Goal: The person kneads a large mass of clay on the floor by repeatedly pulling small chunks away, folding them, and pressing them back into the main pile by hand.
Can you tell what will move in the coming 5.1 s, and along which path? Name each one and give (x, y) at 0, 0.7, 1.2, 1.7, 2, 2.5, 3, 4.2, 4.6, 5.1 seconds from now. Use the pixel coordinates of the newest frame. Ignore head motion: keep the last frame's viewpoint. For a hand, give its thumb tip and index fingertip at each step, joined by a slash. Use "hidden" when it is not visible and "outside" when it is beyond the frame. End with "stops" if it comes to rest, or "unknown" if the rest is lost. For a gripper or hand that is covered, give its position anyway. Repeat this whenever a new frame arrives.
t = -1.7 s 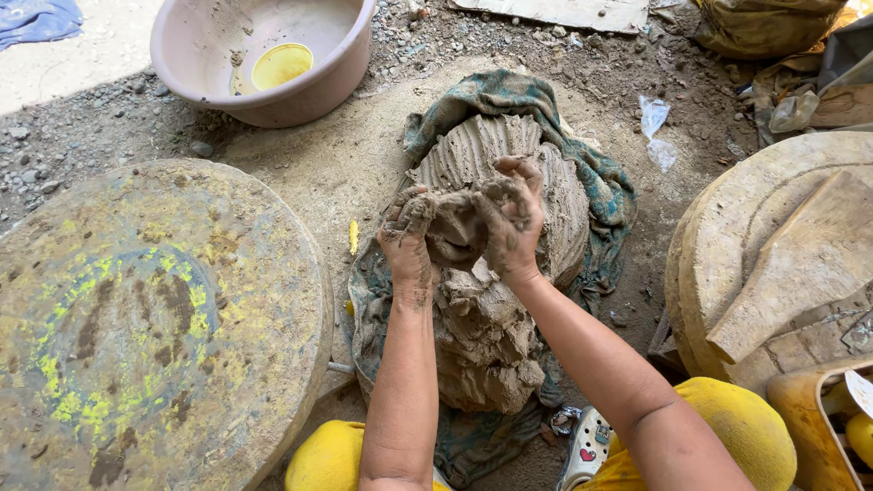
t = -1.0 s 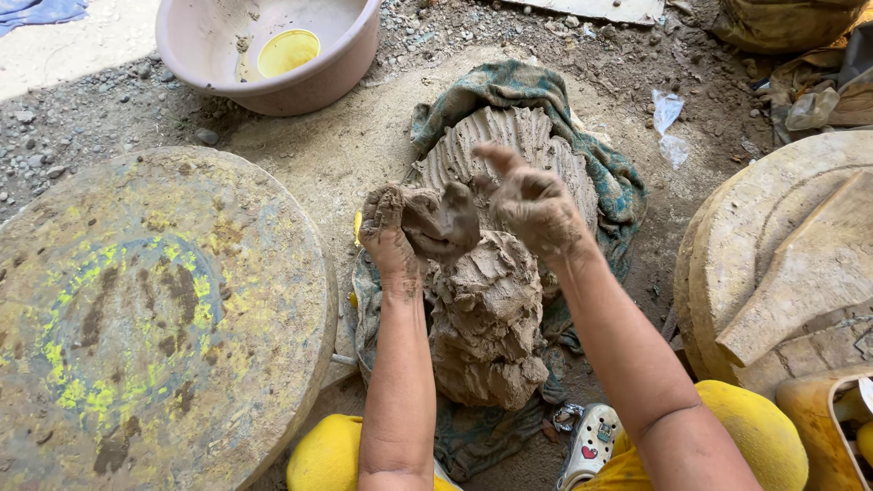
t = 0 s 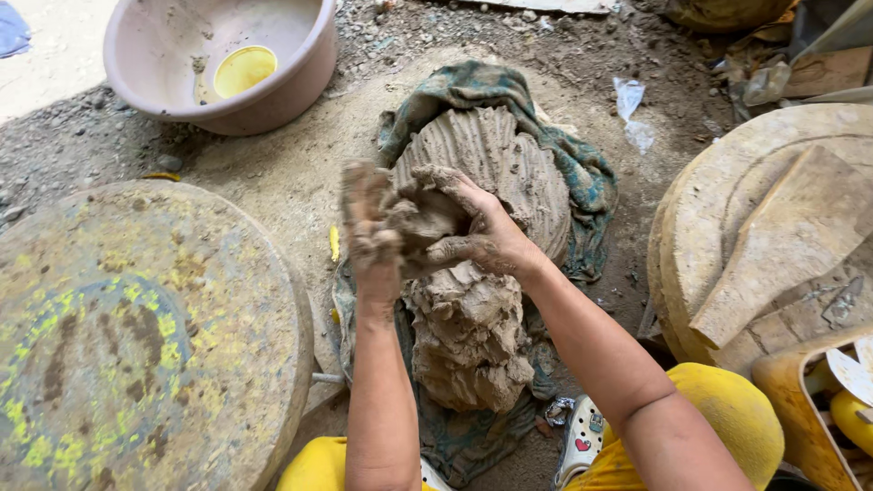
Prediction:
chunk of wet brown clay: (420, 221) (397, 227) (454, 212) (418, 246) (417, 244) (397, 242) (392, 227) (413, 221) (450, 223) (412, 236)
left hand: (389, 235)/(388, 190) (353, 228)/(378, 215) (387, 229)/(377, 195) (395, 253)/(386, 227) (426, 264)/(381, 228) (353, 233)/(371, 218) (352, 229)/(358, 225) (387, 223)/(395, 216) (384, 229)/(381, 178) (374, 211)/(382, 208)
right hand: (435, 251)/(423, 179) (437, 244)/(465, 143) (466, 187)/(461, 182) (429, 216)/(416, 223) (421, 240)/(414, 221) (458, 204)/(459, 200) (538, 137)/(560, 119) (426, 260)/(434, 171) (455, 207)/(453, 194) (434, 250)/(431, 167)

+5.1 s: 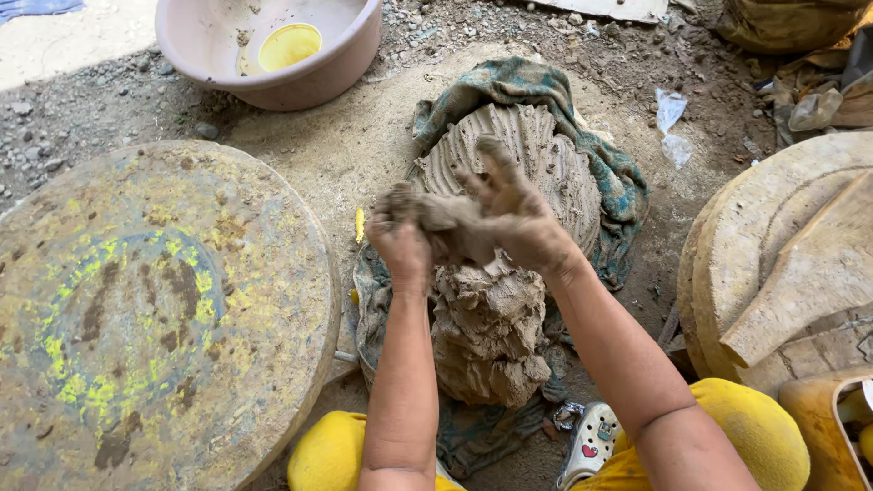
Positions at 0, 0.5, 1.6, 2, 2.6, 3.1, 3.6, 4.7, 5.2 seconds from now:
chunk of wet brown clay: (443, 225) (478, 204) (451, 210) (496, 199) (430, 207) (494, 196) (468, 225) (564, 117) (487, 268)
left hand: (407, 197)/(413, 195) (419, 215)/(421, 199) (435, 214)/(424, 194) (421, 213)/(424, 186) (396, 202)/(407, 194) (398, 209)/(416, 169) (431, 216)/(425, 201) (373, 193)/(342, 170) (392, 211)/(390, 187)
right hand: (468, 239)/(471, 158) (487, 189)/(492, 174) (461, 258)/(472, 159) (501, 187)/(506, 175) (455, 260)/(484, 141) (505, 188)/(508, 172) (478, 214)/(472, 198) (593, 121)/(583, 105) (548, 311)/(505, 282)

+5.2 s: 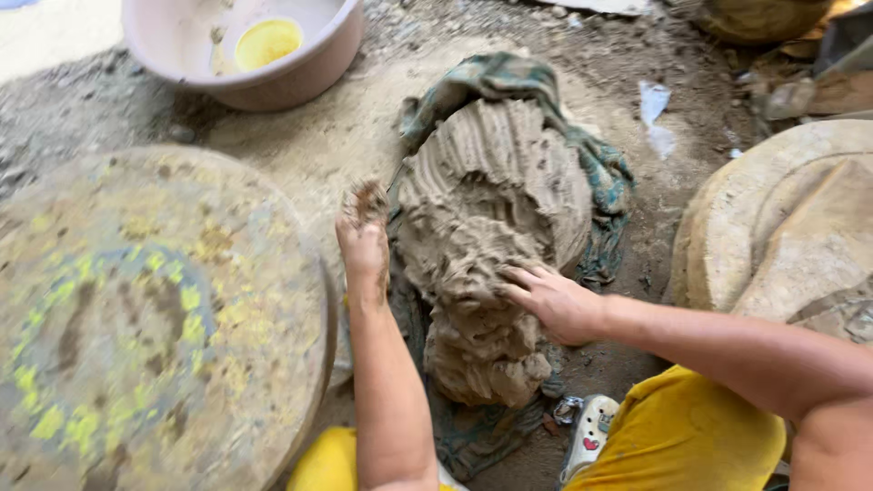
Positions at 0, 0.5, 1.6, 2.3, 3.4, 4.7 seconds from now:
chunk of wet brown clay: hidden hidden (552, 160) (537, 222) (459, 146) (476, 182)
left hand: (378, 209)/(375, 185) (509, 278)/(497, 217) (525, 286)/(496, 233) (519, 275)/(498, 221) (466, 172)/(449, 137) (430, 181)/(415, 151)
right hand: (540, 308)/(496, 280) (582, 133)/(575, 126) (542, 149)/(544, 146) (524, 214)/(533, 218) (476, 163)/(463, 140) (507, 212)/(528, 187)

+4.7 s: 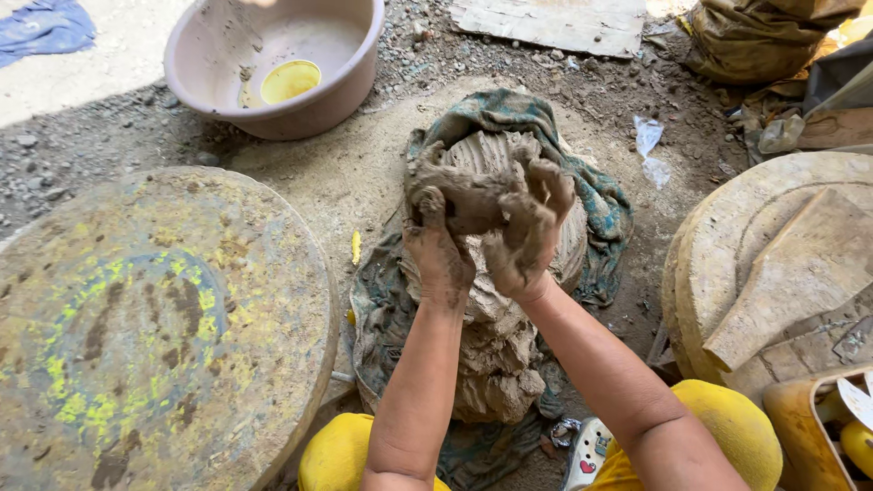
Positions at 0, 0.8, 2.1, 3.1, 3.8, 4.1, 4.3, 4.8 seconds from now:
chunk of wet brown clay: (471, 199) (459, 221) (468, 208) (483, 221) (466, 197) (470, 203) (459, 206) (453, 213)
left hand: (433, 199)/(421, 175) (445, 216)/(437, 205) (433, 220)/(440, 196) (448, 223)/(439, 194) (426, 208)/(432, 203) (437, 227)/(422, 209) (428, 223)/(427, 213) (419, 223)/(398, 211)
right hand: (494, 223)/(511, 202) (467, 213)/(472, 197) (500, 197)/(518, 168) (501, 187)/(491, 177) (461, 216)/(477, 165) (476, 210)/(485, 169) (472, 227)/(474, 169) (462, 215)/(469, 177)

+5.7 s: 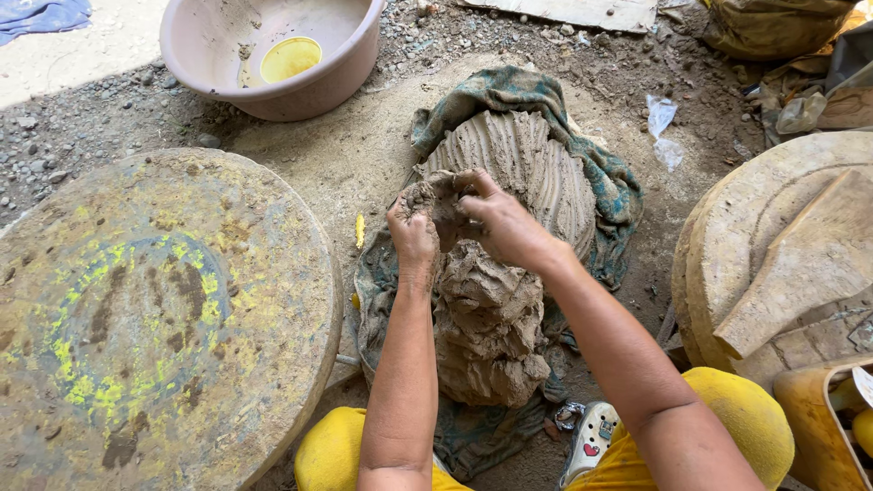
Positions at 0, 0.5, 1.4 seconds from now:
chunk of wet brown clay: (442, 205) (425, 203) (474, 215)
left hand: (419, 216)/(401, 199) (404, 219)/(399, 211) (461, 203)/(465, 201)
right hand: (466, 222)/(461, 214) (482, 244)/(474, 234) (479, 193)/(487, 166)

